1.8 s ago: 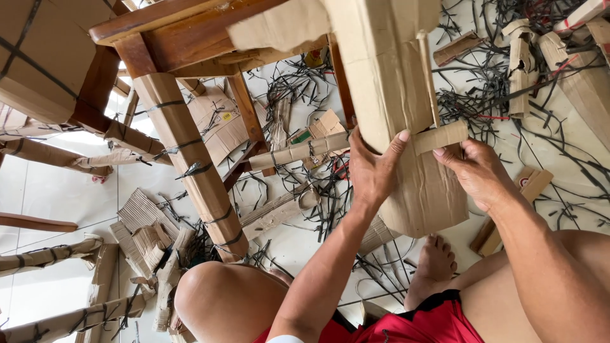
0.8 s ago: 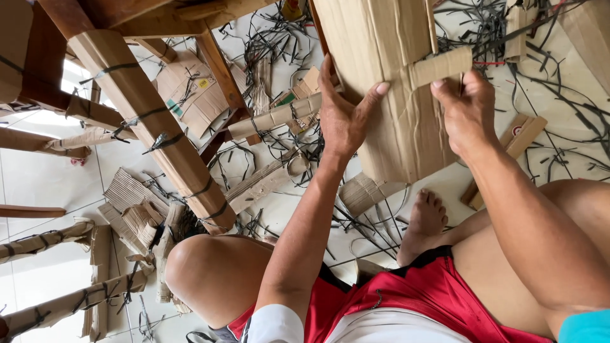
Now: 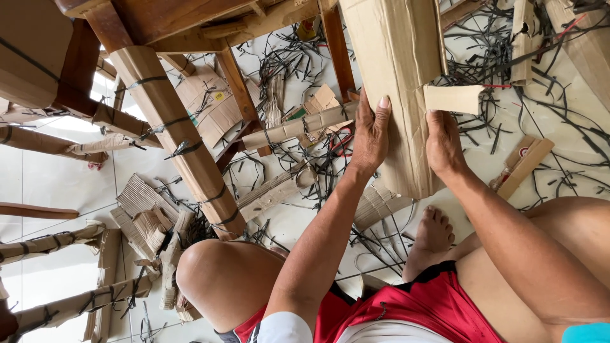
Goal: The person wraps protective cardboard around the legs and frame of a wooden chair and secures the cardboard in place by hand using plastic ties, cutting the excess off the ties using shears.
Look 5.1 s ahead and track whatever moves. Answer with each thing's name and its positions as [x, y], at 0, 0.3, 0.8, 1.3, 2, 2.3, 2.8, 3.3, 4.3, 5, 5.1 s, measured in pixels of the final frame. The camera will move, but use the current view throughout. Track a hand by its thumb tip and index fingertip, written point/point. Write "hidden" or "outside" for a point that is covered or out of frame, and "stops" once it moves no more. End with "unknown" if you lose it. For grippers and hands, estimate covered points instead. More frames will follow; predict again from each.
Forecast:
long brown cardboard sheet with flap: [398, 71] [390, 70] [388, 68] [373, 71] [391, 68] [398, 68] [399, 70] [402, 69] [389, 52] [382, 40] [386, 36]
left hand: [385, 92]/[363, 76] [393, 112]/[380, 115] [375, 115]/[362, 121] [348, 126]/[339, 135] [369, 130]/[335, 117] [428, 121]/[378, 96] [422, 112]/[376, 96] [415, 122]/[381, 113] [385, 120]/[394, 134] [347, 17]/[351, 30] [352, 3]/[371, 22]
right hand: [433, 102]/[423, 90] [432, 101]/[440, 87] [423, 102]/[436, 89] [424, 104]/[442, 93] [435, 88]/[433, 98] [425, 90]/[421, 99] [432, 103]/[420, 117] [419, 102]/[412, 93] [420, 96]/[408, 110] [417, 98]/[400, 112] [421, 94]/[404, 115]

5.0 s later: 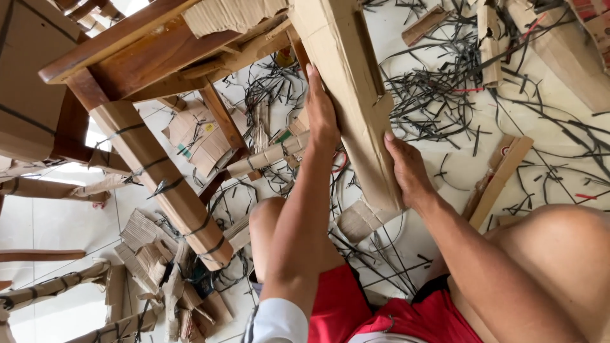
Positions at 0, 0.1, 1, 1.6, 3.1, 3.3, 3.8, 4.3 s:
long brown cardboard sheet with flap: [347, 84] [349, 81] [348, 86] [346, 81] [352, 97] [349, 94] [351, 98] [354, 108]
left hand: [310, 67]/[320, 74] [313, 55]/[336, 67] [323, 96]/[343, 110] [318, 95]/[339, 110] [383, 159]/[369, 156] [360, 161]/[359, 157] [345, 145]/[372, 144] [388, 163]/[381, 146]
right hand: [385, 135]/[374, 146] [388, 132]/[377, 150] [385, 127]/[383, 139] [360, 163]/[382, 147] [359, 177]/[357, 149] [365, 167]/[379, 148] [389, 150]/[385, 174] [393, 142]/[391, 141]

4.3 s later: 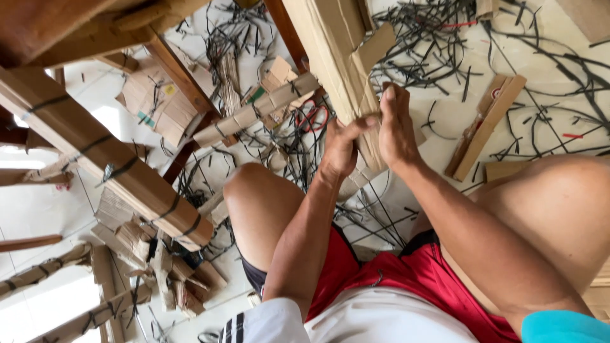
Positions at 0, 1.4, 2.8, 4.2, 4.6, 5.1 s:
long brown cardboard sheet with flap: [338, 43] [347, 31] outside [310, 13] [311, 19] [316, 21]
black plastic tie: hidden hidden hidden [419, 91] [377, 112] [379, 117]
left hand: [383, 112]/[372, 92] [381, 103]/[375, 94] [384, 149]/[387, 125] [333, 129]/[370, 119] [340, 113]/[367, 115] [342, 112]/[363, 111]
right hand: [388, 85]/[384, 84] [386, 98]/[379, 105] [409, 110]/[407, 90] [436, 108]/[429, 112] [374, 116]/[371, 124] [381, 121]/[390, 128]

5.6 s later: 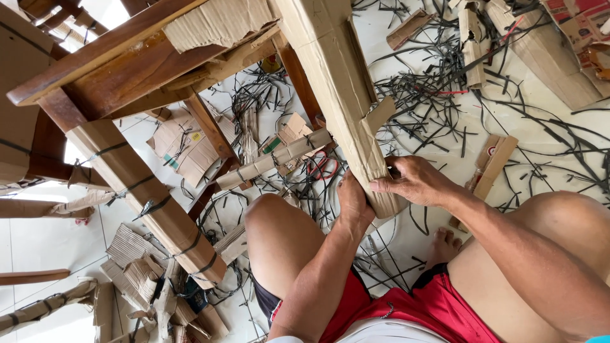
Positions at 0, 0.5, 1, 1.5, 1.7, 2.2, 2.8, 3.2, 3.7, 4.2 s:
long brown cardboard sheet with flap: [339, 88] [344, 82] [353, 80] [353, 80] [346, 90] [355, 86] stops
black plastic tie: [389, 174] [376, 182] [381, 176] [365, 175] [361, 177] [367, 177] [380, 177] stops
left hand: [356, 168]/[368, 165] [348, 175]/[353, 187] [373, 179]/[378, 194] [365, 185]/[366, 200] [364, 186]/[366, 201] [368, 192]/[370, 193] [374, 178]/[379, 183] [374, 184]/[377, 190] [378, 178]/[381, 185] [372, 178]/[372, 180]
right hand: [371, 187]/[379, 171] [376, 185]/[398, 183] [375, 211]/[367, 211] [389, 179]/[370, 170] [376, 185]/[355, 179] [378, 174]/[380, 178] [394, 191]/[389, 172] [395, 184]/[398, 180] [394, 186]/[393, 177] [400, 176]/[392, 162]

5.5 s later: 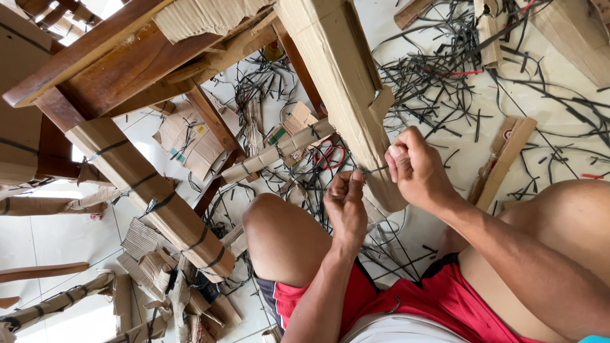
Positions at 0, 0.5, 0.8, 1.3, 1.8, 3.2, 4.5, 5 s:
left hand: [357, 170]/[364, 179] [360, 161]/[368, 172] [360, 162]/[367, 173] [362, 162]/[368, 178] [369, 157]/[368, 175] [377, 181]/[379, 187] [365, 180]/[366, 167] [368, 177]/[369, 169]
right hand: [393, 144]/[395, 156] [390, 164]/[393, 166] [395, 173]/[399, 173] [367, 182]/[370, 191] [382, 164]/[385, 174] [394, 190]/[377, 186] [390, 172]/[385, 166] [382, 169]/[383, 174]

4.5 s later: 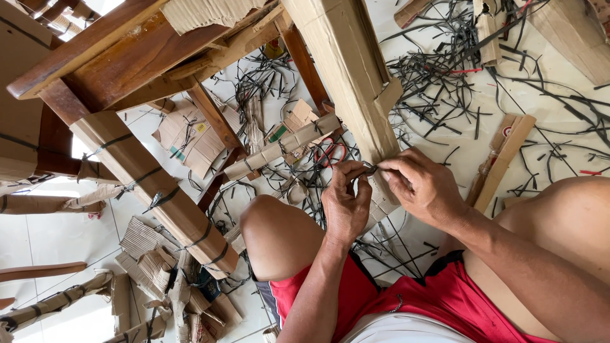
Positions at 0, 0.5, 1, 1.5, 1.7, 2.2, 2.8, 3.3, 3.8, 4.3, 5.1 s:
long brown cardboard sheet with flap: [350, 74] [350, 74] [350, 74] [350, 74] [350, 74] [350, 74] [350, 74] [350, 74] [350, 74] [353, 97] [350, 101]
black plastic tie: [375, 167] [372, 167] [372, 167] [372, 166] [374, 163] [378, 163] [378, 160] [375, 163] [377, 161] [381, 168] [378, 187]
left hand: [363, 179]/[364, 166] [366, 176]/[367, 168] [336, 166]/[355, 184] [339, 142]/[348, 174] [339, 153]/[337, 172] [361, 163]/[361, 164] [368, 169]/[373, 180] [371, 170]/[371, 180] [363, 165]/[356, 158] [378, 162]/[378, 161] [399, 179]/[374, 166]
right hand: [387, 171]/[382, 165] [379, 168]/[380, 173] [392, 165]/[391, 173] [396, 160]/[401, 172] [401, 159]/[404, 165] [394, 170]/[403, 170] [378, 182]/[376, 181] [372, 194]/[372, 195] [414, 155]/[416, 143] [369, 189]/[381, 153] [383, 225]/[393, 166]

